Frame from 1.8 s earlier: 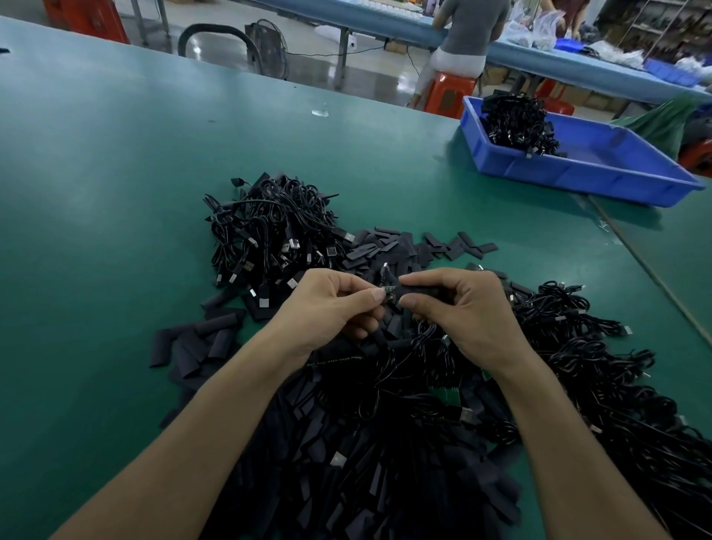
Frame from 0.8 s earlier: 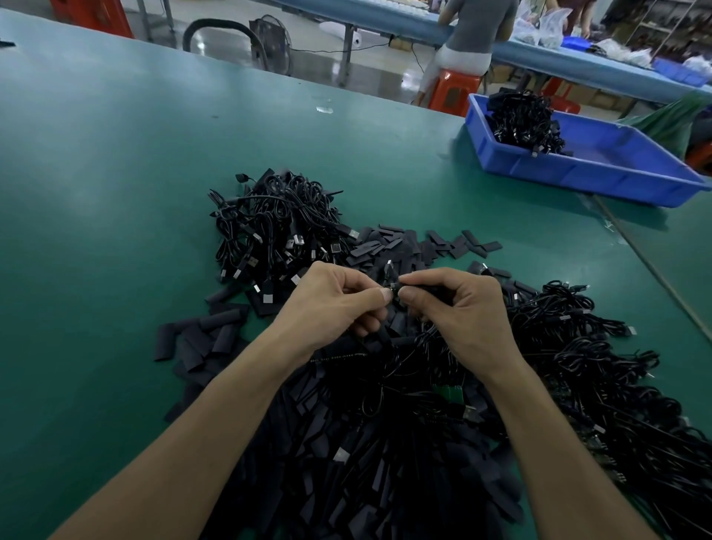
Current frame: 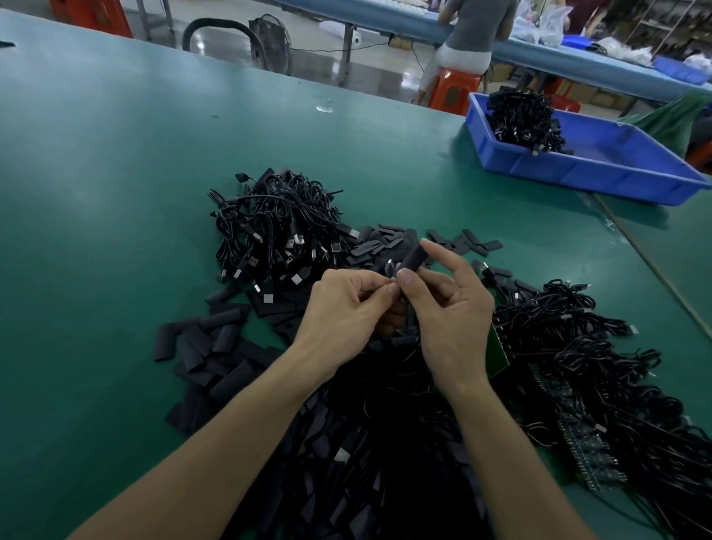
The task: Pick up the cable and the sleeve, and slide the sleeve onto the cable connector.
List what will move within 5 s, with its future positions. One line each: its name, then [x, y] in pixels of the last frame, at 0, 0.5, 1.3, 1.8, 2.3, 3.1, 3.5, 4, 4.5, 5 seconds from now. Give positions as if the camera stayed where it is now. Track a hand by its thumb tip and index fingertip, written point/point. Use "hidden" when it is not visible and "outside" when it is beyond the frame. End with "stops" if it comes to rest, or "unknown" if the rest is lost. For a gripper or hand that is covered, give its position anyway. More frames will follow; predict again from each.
black USB cable with small circuit board: [389, 292] [392, 286] [321, 192] [286, 201] hidden hidden hidden hidden hidden hidden
black sleeve: [413, 258] [419, 244] [270, 128] hidden hidden hidden hidden hidden hidden hidden
circuit board strip with attached black cables: [346, 357] [346, 357] [346, 357] [337, 333] [413, 254] [502, 243] [446, 338] [408, 351] stops
black USB cable with small circuit board: hidden hidden hidden hidden hidden [383, 270] [334, 242] [353, 266] [356, 281] [353, 278]
black sleeve: hidden hidden hidden hidden hidden hidden hidden hidden [384, 300] [400, 278]
left hand: [393, 284]/[407, 294] [398, 278]/[405, 289] [305, 152]/[319, 192] [294, 188]/[288, 177] [400, 265]/[387, 269] [340, 217]/[351, 220] [328, 199]/[347, 197] [357, 250]/[361, 255] [362, 270]/[364, 269] [352, 266]/[359, 260]
right hand: [400, 271]/[420, 239] [404, 254]/[422, 228] [371, 330]/[367, 314] [336, 335]/[336, 327] [406, 262]/[403, 256] [496, 228]/[492, 231] [424, 316]/[438, 335] [379, 299]/[393, 306] [381, 316]/[376, 293] [396, 283]/[406, 273]

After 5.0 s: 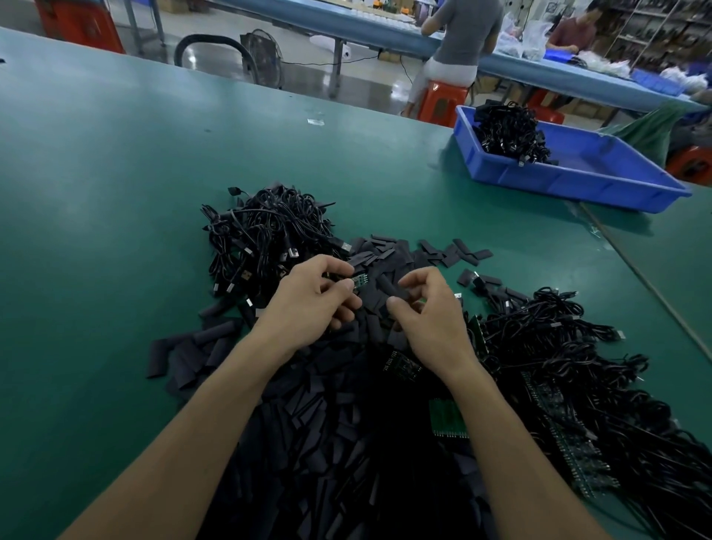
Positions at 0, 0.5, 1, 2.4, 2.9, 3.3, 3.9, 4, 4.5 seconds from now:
black USB cable with small circuit board: [346, 291] [345, 290] [353, 293] [353, 300] [357, 291] [359, 295] [358, 299] [358, 300] [369, 294]
black sleeve: [393, 289] [404, 287] [410, 286] [405, 293] [417, 295] [410, 293] [403, 296] [401, 297] [397, 275]
left hand: [345, 279]/[352, 273] [337, 278]/[354, 279] [349, 280]/[365, 281] [351, 287]/[370, 293] [367, 302]/[359, 289] [368, 296]/[364, 298] [367, 299]/[364, 296] [368, 301]/[365, 298] [375, 295]/[365, 283]
right hand: [388, 295]/[398, 285] [388, 291]/[382, 274] [385, 291]/[393, 270] [382, 300]/[384, 278] [390, 297]/[392, 282] [388, 302]/[386, 278] [380, 301]/[382, 279] [379, 302]/[379, 280] [390, 279]/[411, 253]

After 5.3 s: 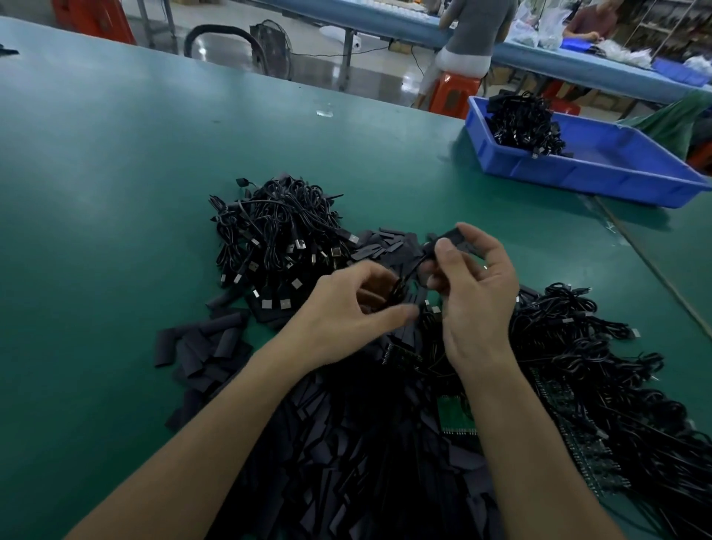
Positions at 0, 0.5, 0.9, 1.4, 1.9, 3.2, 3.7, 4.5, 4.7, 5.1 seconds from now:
circuit board strip with attached black cables: [403, 355] [403, 355] [410, 329] [426, 281] [432, 286] [400, 373] stops
black USB cable with small circuit board: [397, 292] [303, 180] [260, 201] hidden hidden hidden hidden hidden hidden hidden
black sleeve: [445, 242] [291, 156] hidden hidden hidden hidden hidden hidden hidden hidden
black sleeve: hidden hidden hidden hidden hidden [403, 293] [408, 282] [411, 276] stops
left hand: [415, 306]/[400, 286] [315, 194]/[302, 181] [267, 197]/[255, 179] [428, 287]/[414, 290] [428, 287]/[429, 296] [357, 265]/[360, 260] [361, 269]/[359, 261] [361, 267]/[358, 262] [365, 269]/[364, 267] [369, 265]/[366, 264]
right hand: [435, 243]/[452, 228] [400, 310]/[401, 305] [398, 329]/[406, 326] [423, 286]/[422, 291] [436, 285]/[419, 291] [400, 295]/[399, 286] [397, 278]/[400, 280] [394, 277]/[397, 264] stops

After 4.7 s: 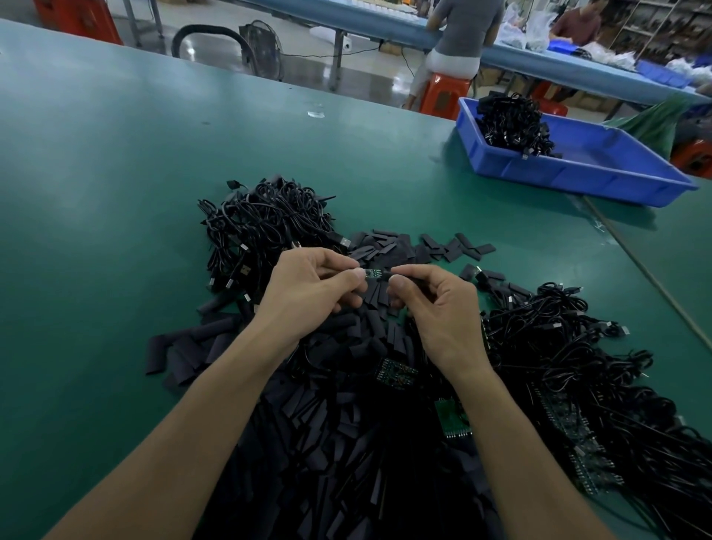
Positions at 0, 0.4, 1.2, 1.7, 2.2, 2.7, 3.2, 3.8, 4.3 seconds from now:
black USB cable with small circuit board: [354, 277] [358, 276] [358, 283] [359, 280] [358, 285] [361, 288] [367, 288] [378, 287] [372, 285]
black sleeve: [409, 281] [409, 280] [406, 279] [411, 283] [405, 285] [410, 287] [403, 271] [404, 259] [435, 223]
left hand: [359, 272]/[358, 270] [363, 268]/[360, 267] [361, 277]/[367, 277] [370, 275]/[363, 278] [367, 278]/[363, 289] [369, 283]/[367, 297] [373, 285]/[375, 298] [379, 272]/[386, 280] [386, 300]/[382, 293]
right hand: [390, 277]/[392, 270] [390, 275]/[394, 265] [386, 284]/[388, 265] [390, 282]/[390, 269] [385, 288]/[386, 271] [391, 283]/[389, 275] [390, 273]/[412, 247] [391, 267]/[408, 237] [436, 227]/[449, 211]

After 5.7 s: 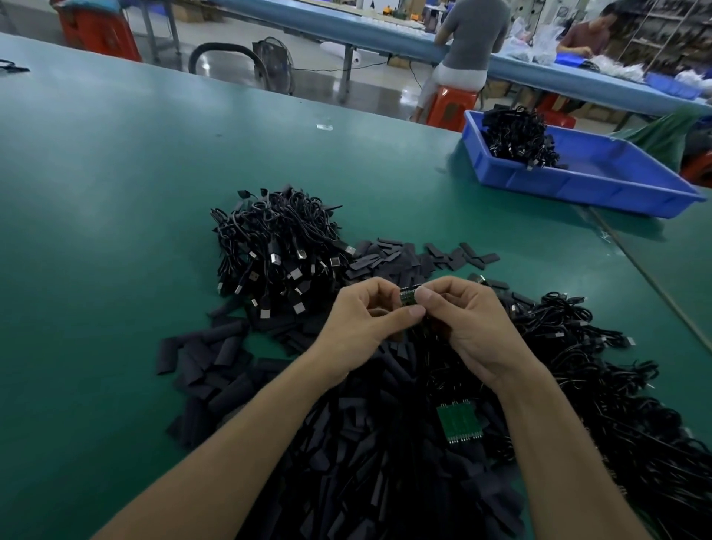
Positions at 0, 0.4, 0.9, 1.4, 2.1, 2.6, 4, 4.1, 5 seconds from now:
circuit board strip with attached black cables: [411, 295] [412, 296] [484, 281] [557, 275] [396, 362] stops
black USB cable with small circuit board: hidden hidden [416, 286] [352, 309] [326, 274] [339, 281] [354, 288] [354, 289] [351, 302]
black sleeve: hidden hidden hidden hidden hidden [381, 315] [410, 289] [410, 290] [400, 296]
left hand: [424, 313]/[404, 309] [420, 311]/[413, 313] [393, 252]/[393, 266] [332, 222]/[344, 225] [326, 241]/[325, 234] [345, 271]/[346, 267] [361, 280]/[361, 284] [361, 280]/[361, 284] [359, 293]/[361, 292]
right hand: [417, 292]/[414, 297] [420, 292]/[412, 302] [471, 256]/[473, 266] [572, 260]/[570, 263] [391, 330]/[390, 328] [371, 324]/[381, 318] [390, 287]/[390, 274] [388, 288]/[390, 271] [381, 303]/[378, 282]

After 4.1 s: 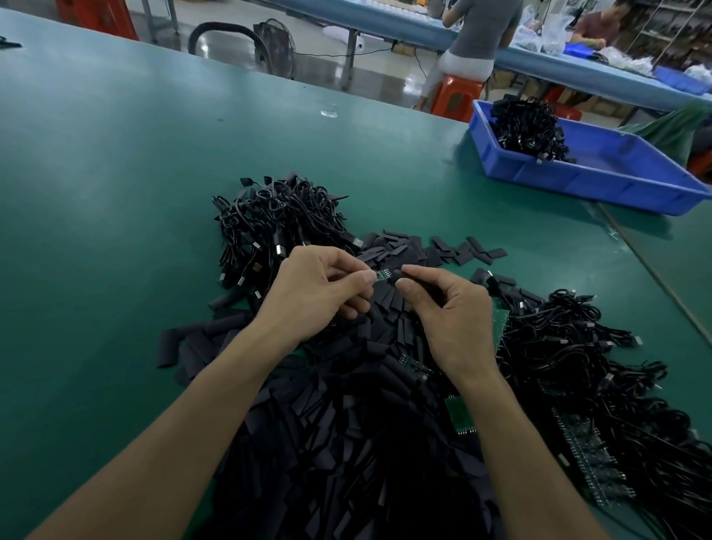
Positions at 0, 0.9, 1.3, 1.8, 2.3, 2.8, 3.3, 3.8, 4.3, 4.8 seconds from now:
black USB cable with small circuit board: [363, 283] [359, 297] [364, 291] [362, 292] [364, 293] [370, 290] [377, 292] [377, 287] [394, 308] [296, 186]
black sleeve: [421, 285] [411, 292] [413, 290] [415, 291] [417, 292] [403, 268] [399, 260] [395, 243] [447, 233] [226, 124]
left hand: [370, 274]/[369, 278] [368, 287]/[370, 286] [378, 278]/[364, 287] [370, 280]/[369, 301] [373, 283]/[369, 302] [378, 283]/[378, 304] [379, 274]/[387, 289] [380, 263]/[390, 282] [409, 312]/[399, 318] [297, 198]/[303, 179]
right hand: [398, 283]/[400, 265] [392, 299]/[388, 276] [390, 293]/[388, 276] [391, 296]/[388, 277] [393, 289]/[389, 276] [400, 270]/[418, 251] [400, 268]/[414, 242] [385, 251]/[395, 223] [434, 235]/[450, 220] [450, 311]/[457, 288]

